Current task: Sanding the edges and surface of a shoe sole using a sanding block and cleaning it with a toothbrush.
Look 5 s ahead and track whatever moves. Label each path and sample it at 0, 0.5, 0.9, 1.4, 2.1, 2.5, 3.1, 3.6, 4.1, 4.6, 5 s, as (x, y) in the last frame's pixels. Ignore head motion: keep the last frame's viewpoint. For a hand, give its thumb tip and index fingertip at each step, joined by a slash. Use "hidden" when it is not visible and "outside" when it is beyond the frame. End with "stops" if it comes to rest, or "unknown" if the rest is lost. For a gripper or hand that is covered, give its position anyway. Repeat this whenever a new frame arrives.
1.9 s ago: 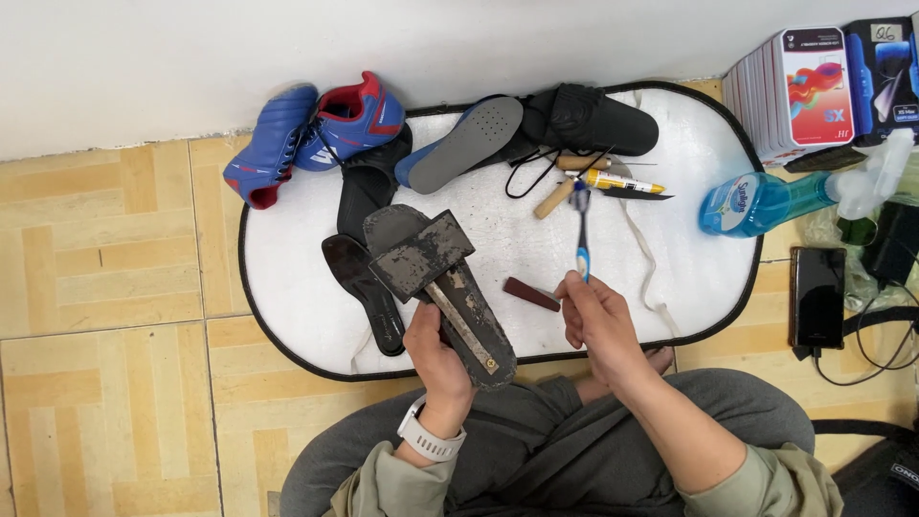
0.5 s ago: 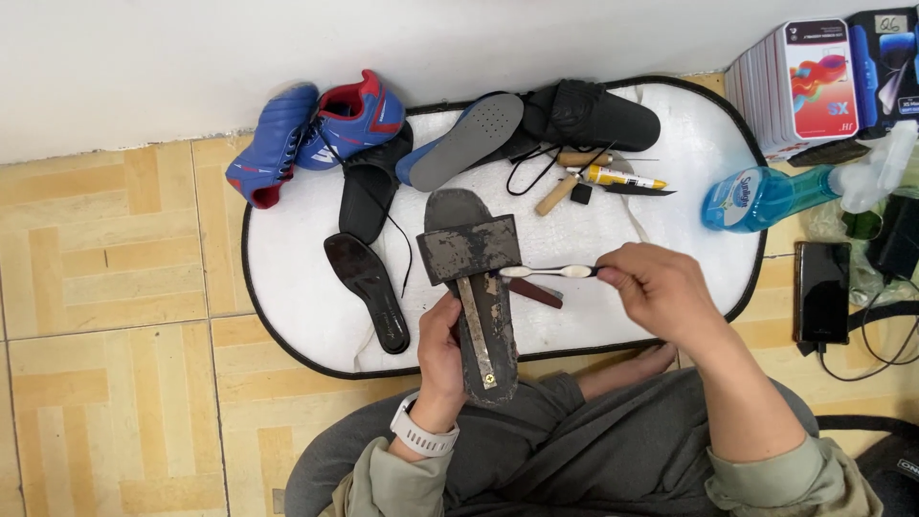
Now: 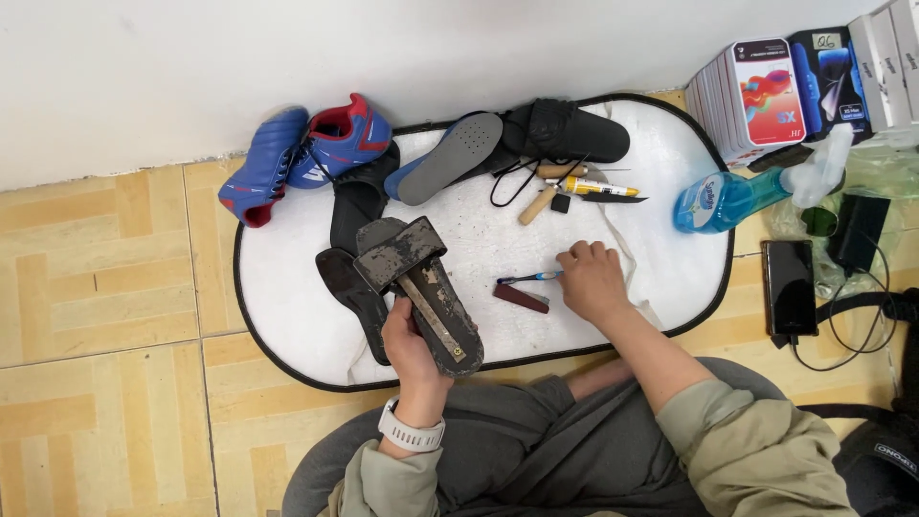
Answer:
worn black slide sandal: (419, 294) (442, 294) (446, 295) (448, 297) (476, 309) (481, 310) (475, 305) (484, 310) stops
reddish-brown sanding block: (521, 297) (517, 280) (489, 335) (507, 323) (507, 313) (523, 281) (510, 308) (526, 276) (503, 292) (527, 271) (533, 273)
left hand: (405, 305)/(416, 288) (428, 308)/(454, 322) (431, 302)/(446, 324) (434, 305)/(440, 334) (456, 321)/(467, 299) (461, 320)/(470, 302) (461, 310)/(473, 332) (464, 321)/(477, 303) stops
right hand: (563, 276)/(563, 262) (531, 289)/(526, 281) (497, 343)/(502, 336) (511, 348)/(503, 365) (506, 352)/(504, 371) (518, 309)/(515, 323) (509, 336)/(504, 351) (520, 295)/(514, 314) (507, 311)/(503, 329) (523, 291)/(513, 310) (523, 298)/(518, 317)

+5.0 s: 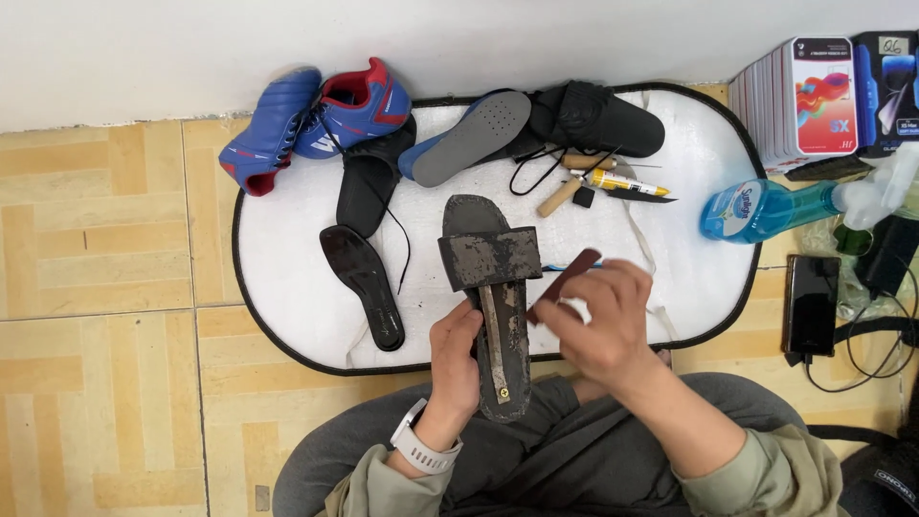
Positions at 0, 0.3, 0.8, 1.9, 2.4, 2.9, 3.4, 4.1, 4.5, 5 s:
reddish-brown sanding block: (564, 283) (569, 286) (536, 322) (557, 298) (543, 325) (547, 352) (548, 331) (557, 316) (542, 368) (557, 317)
left hand: (472, 316)/(490, 298) (475, 317)/(493, 299) (477, 311)/(478, 340) (468, 311)/(485, 292) (465, 304)/(487, 330) (470, 299)/(504, 321) (478, 305)/(502, 310) (488, 309)/(515, 300) (478, 307)/(509, 323) (483, 306)/(523, 321)
right hand: (546, 305)/(537, 324) (553, 300)/(544, 316) (555, 339)/(516, 360) (538, 315)/(535, 329) (527, 354)/(532, 357) (536, 368)/(526, 375) (538, 349)/(529, 356) (555, 325)/(537, 334) (546, 389)/(525, 391) (573, 329)/(540, 331)

